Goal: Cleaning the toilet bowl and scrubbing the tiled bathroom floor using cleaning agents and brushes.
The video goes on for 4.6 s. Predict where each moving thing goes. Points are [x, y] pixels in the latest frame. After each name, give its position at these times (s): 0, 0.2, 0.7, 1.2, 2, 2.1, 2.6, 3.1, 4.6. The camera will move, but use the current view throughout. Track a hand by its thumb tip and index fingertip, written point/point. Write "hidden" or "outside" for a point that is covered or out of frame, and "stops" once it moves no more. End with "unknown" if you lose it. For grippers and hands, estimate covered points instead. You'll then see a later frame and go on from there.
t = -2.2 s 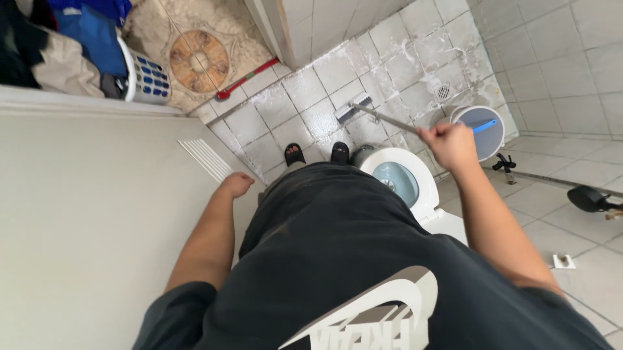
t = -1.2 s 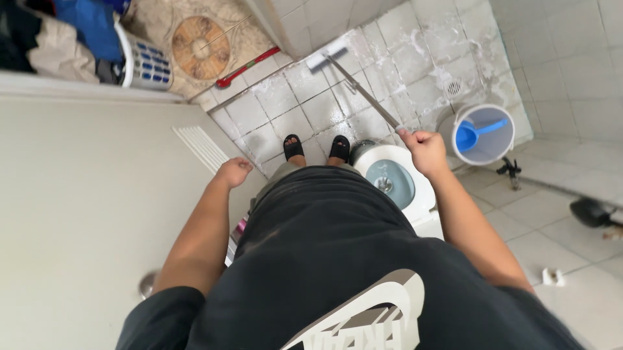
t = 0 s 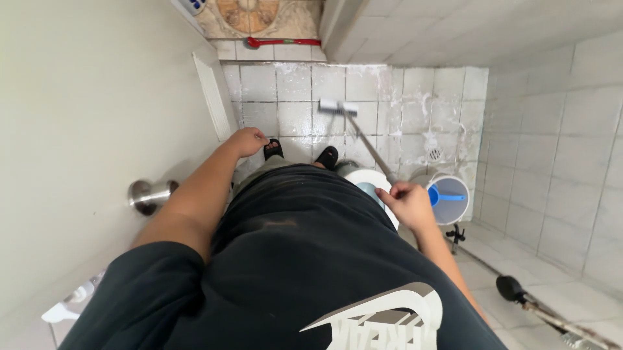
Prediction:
long-handled floor scrub brush: [360, 134] [353, 101] [322, 101] [311, 116] [276, 112] [279, 119] [285, 113] [291, 118] [397, 139]
left hand: [267, 140]/[263, 138] [265, 144]/[259, 144] [260, 139]/[258, 140] [254, 139]/[250, 138] [258, 149]/[253, 151] [258, 150]/[253, 152] [255, 145]/[252, 145] [262, 146]/[259, 147] [286, 136]/[281, 134]
right hand: [377, 189]/[392, 196] [371, 166]/[378, 172] [343, 154]/[350, 159] [340, 165]/[350, 170] [320, 155]/[329, 160] [312, 147]/[323, 153] [333, 160]/[344, 165] [321, 159]/[329, 165] [401, 164]/[405, 172]

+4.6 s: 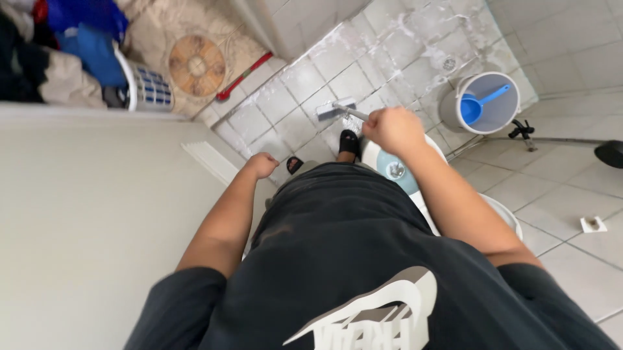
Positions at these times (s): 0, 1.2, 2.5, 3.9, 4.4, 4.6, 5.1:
long-handled floor scrub brush: [350, 111] [388, 22] outside [441, 17] [486, 48] [485, 46] outside
left hand: [279, 162]/[275, 163] [263, 85]/[260, 89] outside outside outside outside outside
right hand: [369, 130]/[380, 134] [423, 96]/[427, 91] [498, 61]/[498, 60] [492, 83]/[488, 89] [501, 116]/[494, 118] [502, 115]/[496, 119] [473, 79]/[465, 83]

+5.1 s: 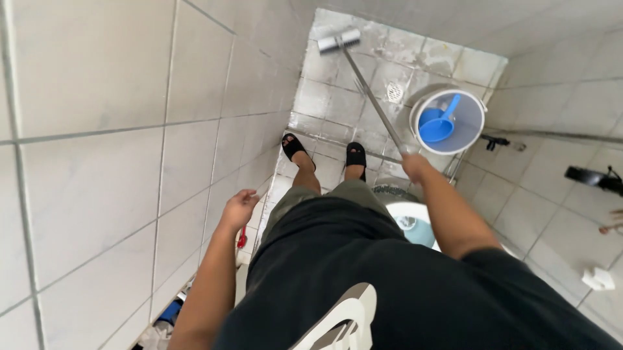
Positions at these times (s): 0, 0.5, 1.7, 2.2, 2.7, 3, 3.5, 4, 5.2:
long-handled floor scrub brush: [367, 89] [399, 105] [377, 164] [381, 157] [356, 67] [387, 160] [335, 105] [404, 167] [472, 25]
left hand: [256, 196]/[254, 192] [268, 172]/[265, 167] [300, 117]/[297, 116] [285, 123]/[283, 122] [263, 163]/[260, 161] [265, 163]/[263, 162] [276, 169]/[272, 166] [285, 148]/[282, 145] [441, 47]/[425, 56]
right hand: [407, 165]/[403, 165] [408, 188]/[407, 182] [367, 245]/[368, 251] [388, 238]/[391, 239] [387, 151]/[389, 152] [440, 231]/[446, 233] [383, 160]/[390, 173] [425, 245]/[427, 256] [426, 43]/[435, 42]

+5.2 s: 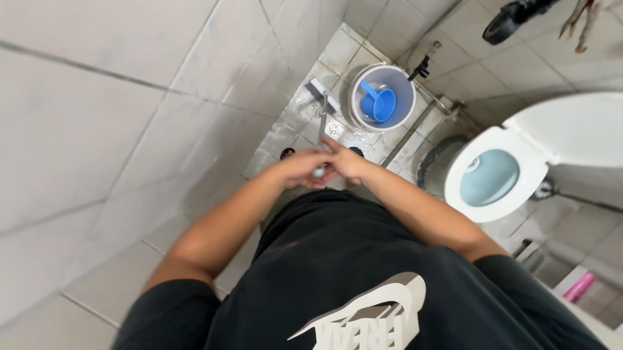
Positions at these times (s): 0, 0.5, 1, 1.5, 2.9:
long-handled floor scrub brush: [323, 119] [275, 130] [288, 134] [303, 101] [310, 87]
left hand: [334, 157]/[334, 165] [218, 188]/[213, 192] [242, 199]/[237, 204] [259, 170]/[259, 170] [266, 130]/[260, 137]
right hand: [322, 158]/[322, 142] [353, 156]/[351, 157] [387, 170]/[385, 172] [425, 165]/[424, 163] [391, 201]/[394, 199]

